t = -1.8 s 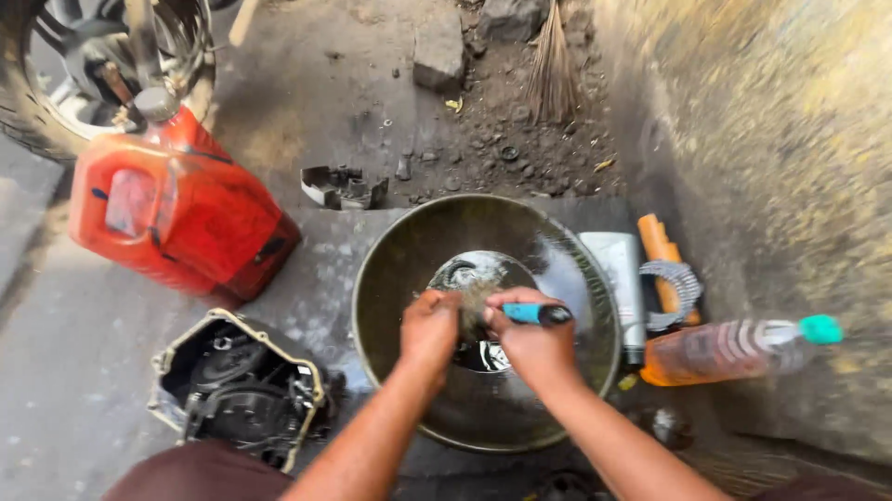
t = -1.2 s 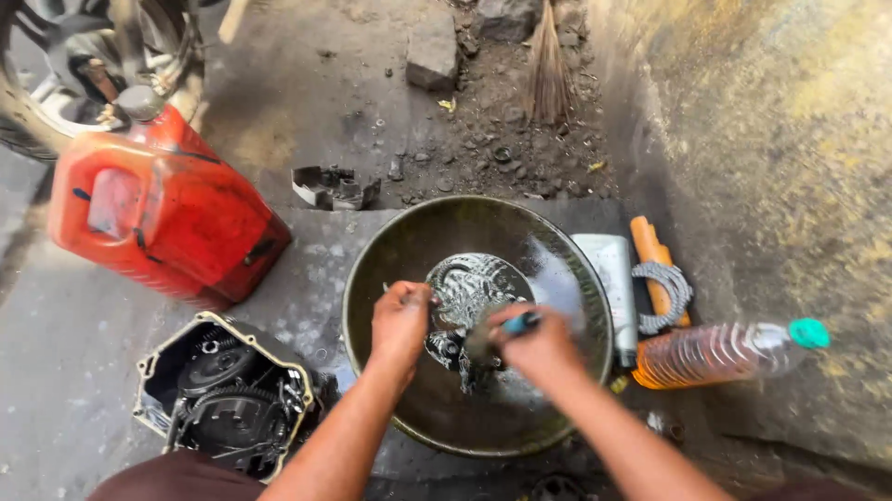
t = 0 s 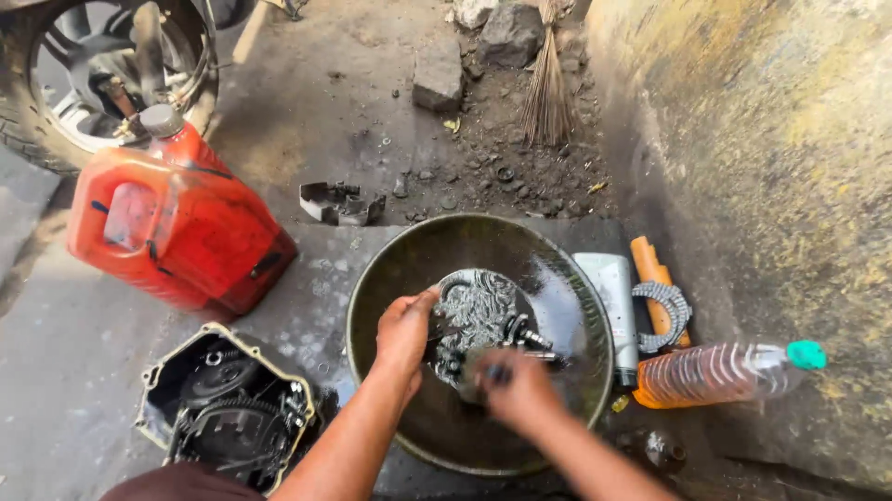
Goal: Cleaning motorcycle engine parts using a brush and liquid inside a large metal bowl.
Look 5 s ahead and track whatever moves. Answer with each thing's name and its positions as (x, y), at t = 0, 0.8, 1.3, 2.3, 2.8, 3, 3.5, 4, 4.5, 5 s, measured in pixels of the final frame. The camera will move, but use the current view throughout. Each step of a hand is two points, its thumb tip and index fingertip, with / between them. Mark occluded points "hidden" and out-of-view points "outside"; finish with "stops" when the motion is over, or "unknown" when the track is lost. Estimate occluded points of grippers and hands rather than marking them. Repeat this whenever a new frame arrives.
blue-handled paintbrush: (486, 374) (516, 314) (507, 322) (488, 362) (493, 313) (485, 312) (491, 340) (509, 303) (502, 307) (496, 335)
small dark cylindrical engine part: (426, 326) (454, 329) (438, 339) (427, 321) (432, 336) (434, 329) (419, 334) (444, 351) (431, 333) (429, 325)
left hand: (430, 294)/(434, 302) (449, 305)/(443, 310) (422, 305)/(434, 305) (413, 302)/(431, 303) (416, 305)/(436, 306) (416, 304)/(437, 301) (411, 307)/(433, 315) (438, 303)/(462, 327) (423, 286)/(426, 295) (427, 312)/(434, 302)
right hand: (486, 376)/(479, 363) (495, 320)/(493, 314) (487, 318)/(488, 311) (487, 368)/(482, 349) (471, 312)/(477, 305) (465, 321)/(468, 312) (482, 336)/(488, 328) (489, 299)/(489, 298) (479, 304)/(483, 305) (473, 335)/(480, 328)

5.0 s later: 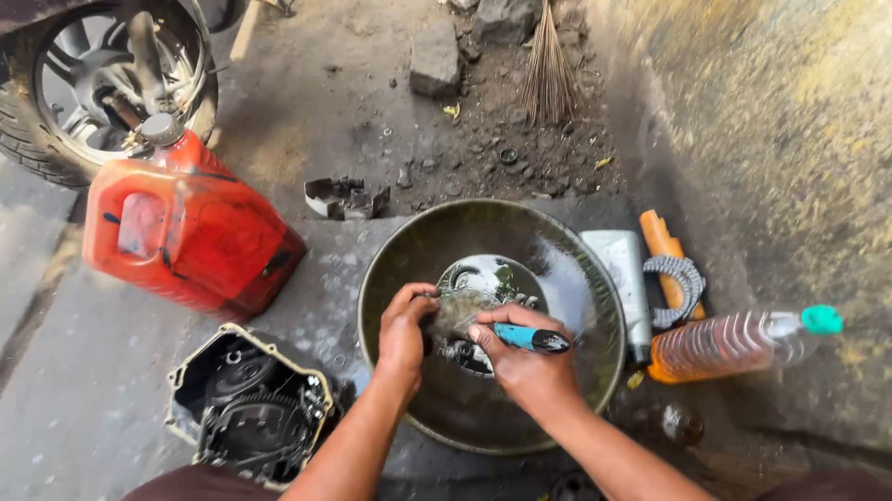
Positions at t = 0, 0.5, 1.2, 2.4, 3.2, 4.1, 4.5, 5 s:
blue-handled paintbrush: (499, 330) (507, 319) (496, 324) (512, 316) (480, 357) (507, 317) (493, 338) (510, 320)
small dark cylindrical engine part: (435, 323) (439, 335) (443, 338) (435, 334) (448, 335) (459, 350) stops
left hand: (432, 310)/(439, 300) (421, 307)/(430, 304) (432, 317)/(435, 322) (435, 316)/(436, 320) (437, 314)/(442, 325) (443, 302)/(459, 308) (443, 305)/(465, 311) (435, 305)/(453, 307)
right hand: (476, 331)/(483, 323) (490, 319)/(494, 316) (475, 338)/(479, 328) (499, 325)/(503, 313) (466, 361)/(465, 347) (484, 319)/(482, 302) (473, 341)/(471, 314) (474, 328)/(476, 309)

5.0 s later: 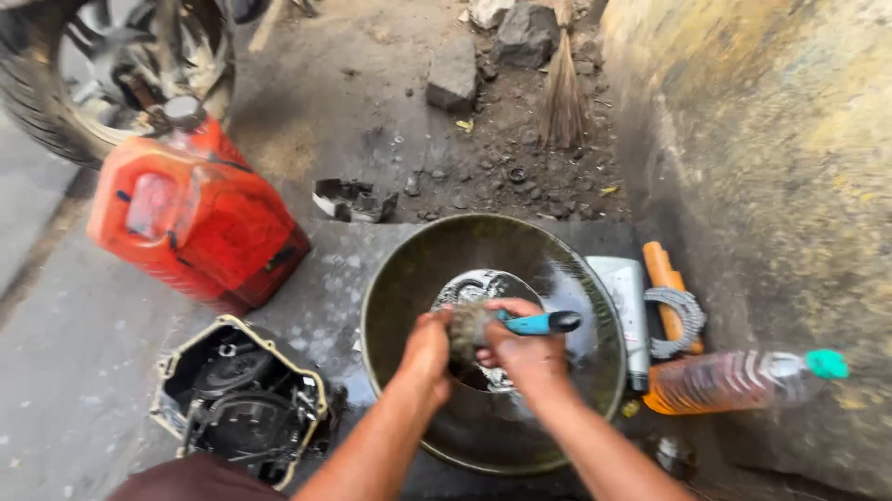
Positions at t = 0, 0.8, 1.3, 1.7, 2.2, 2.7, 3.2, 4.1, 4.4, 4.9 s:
blue-handled paintbrush: (511, 324) (509, 345) (547, 313) (538, 312) (530, 306) (503, 323) (484, 351) (506, 346) (526, 312) (518, 314)
small dark cylindrical engine part: (457, 348) (448, 324) (449, 318) (462, 326) (458, 320) (456, 328) (449, 322) (433, 331) (462, 336) (461, 349)
left hand: (435, 304)/(454, 307) (432, 298)/(446, 289) (432, 285)/(459, 297) (453, 281)/(469, 295) (468, 293)/(438, 297) (456, 291)/(450, 298) (458, 300)/(453, 304) (443, 302)/(437, 294) (456, 293)/(459, 308) (459, 311)/(469, 316)
right hand: (475, 330)/(478, 311) (500, 348)/(500, 331) (523, 318)/(522, 306) (480, 311)/(491, 296) (486, 316)/(494, 302) (481, 324)/(479, 305) (474, 337)/(477, 333) (487, 359)/(490, 356) (473, 327)/(483, 316) (478, 317)/(484, 313)

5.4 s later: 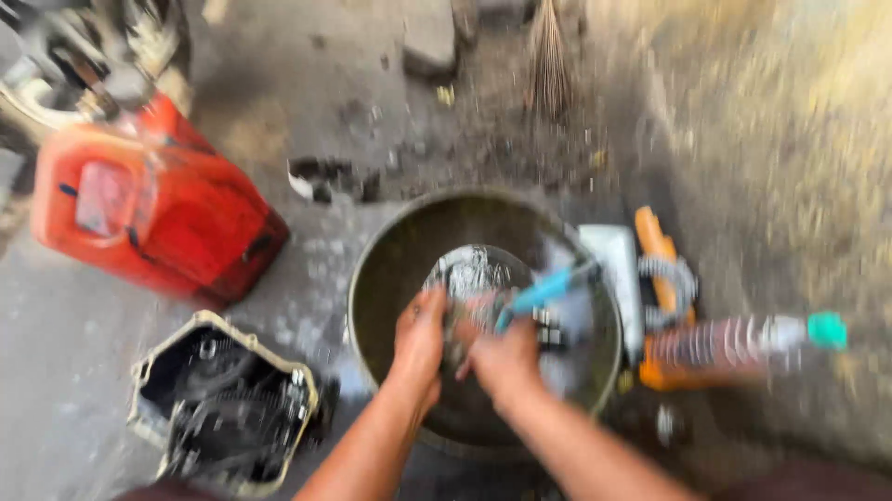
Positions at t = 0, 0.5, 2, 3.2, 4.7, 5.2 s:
blue-handled paintbrush: (516, 303) (523, 311) (521, 279) (524, 302) (499, 312) (514, 288)
small dark cylindrical engine part: (452, 337) (458, 340) (448, 323) (434, 322) (434, 332) (442, 323)
left hand: (444, 293)/(460, 304) (447, 301)/(462, 312) (432, 295)/(449, 292) (430, 285)/(435, 300) (439, 278)/(473, 295) (437, 278)/(466, 288)
right hand: (479, 320)/(486, 304) (468, 320)/(477, 310) (468, 293)/(468, 304) (471, 316)/(479, 300) (459, 312)/(476, 296) (467, 308)/(482, 290)

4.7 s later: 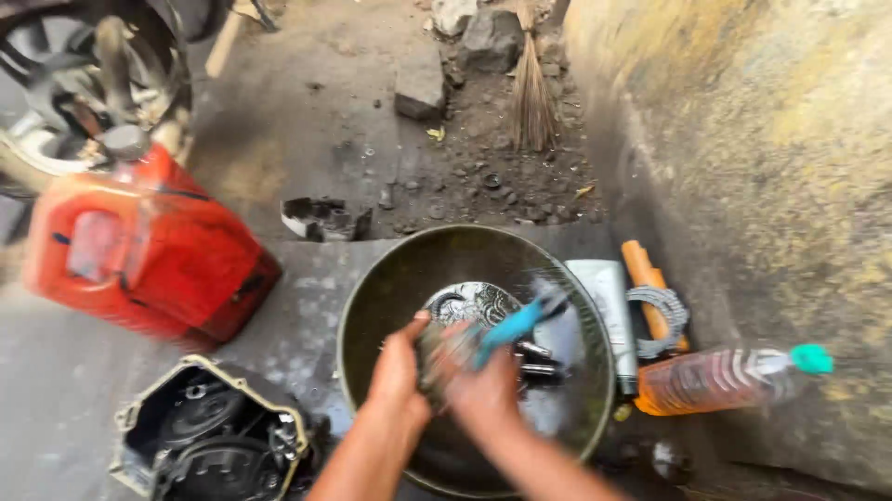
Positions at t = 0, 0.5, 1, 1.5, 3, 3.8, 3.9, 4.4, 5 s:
blue-handled paintbrush: (491, 338) (505, 314) (524, 316) (500, 322) (535, 309) (512, 327) (517, 323) (491, 325) (512, 294)
small dark cylindrical engine part: (426, 359) (434, 350) (433, 341) (435, 354) (447, 348) (444, 365) (452, 362) (430, 366) (460, 370)
left hand: (431, 305)/(464, 321) (429, 305)/(458, 315) (431, 294)/(434, 304) (436, 305)/(454, 317) (454, 312)/(446, 310) (446, 326)/(444, 338) (446, 332)/(446, 344) (437, 328)/(450, 334) (440, 325)/(456, 339)
right hand: (451, 339)/(467, 323) (459, 335)/(473, 316) (466, 334)/(478, 322) (463, 322)/(476, 321) (485, 321)/(489, 320) (458, 339)/(460, 342) (461, 338)/(465, 343) (464, 333)/(469, 333) (470, 311)/(478, 321)

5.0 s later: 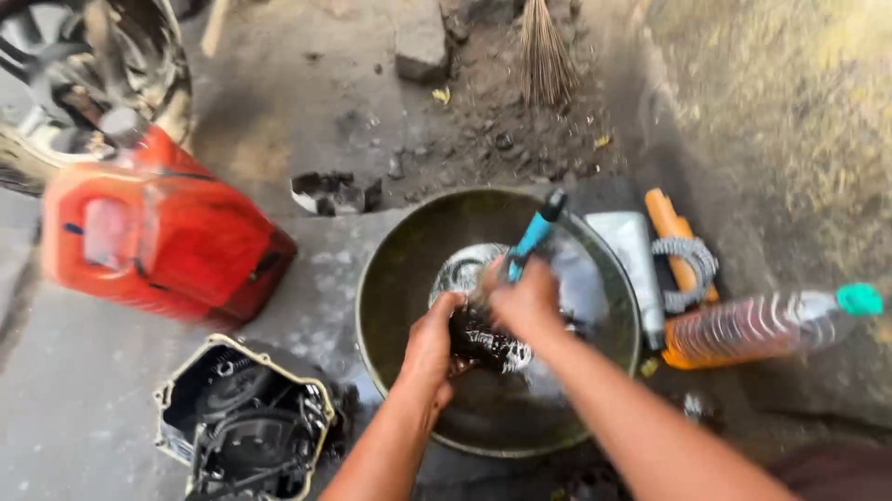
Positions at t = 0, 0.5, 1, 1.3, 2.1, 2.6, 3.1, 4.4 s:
blue-handled paintbrush: (520, 255) (539, 263) (515, 273) (494, 302) (489, 293) (531, 277) (528, 266) (519, 269)
small dark cylindrical engine part: (470, 334) (442, 333) (456, 317) (442, 337) (440, 341) (443, 314) (458, 316) (460, 319)
left hand: (446, 290)/(463, 303) (432, 278)/(448, 298) (450, 303)/(453, 307) (438, 286)/(452, 309) (429, 296)/(450, 308) (444, 291)/(437, 288) (469, 318)/(459, 304) (461, 286)/(458, 301)
right hand: (477, 274)/(486, 284) (484, 293)/(484, 298) (467, 298)/(464, 297) (446, 312)/(455, 309) (449, 328)/(456, 323) (493, 317)/(502, 311) (477, 300)/(485, 295) (470, 300)/(467, 290)

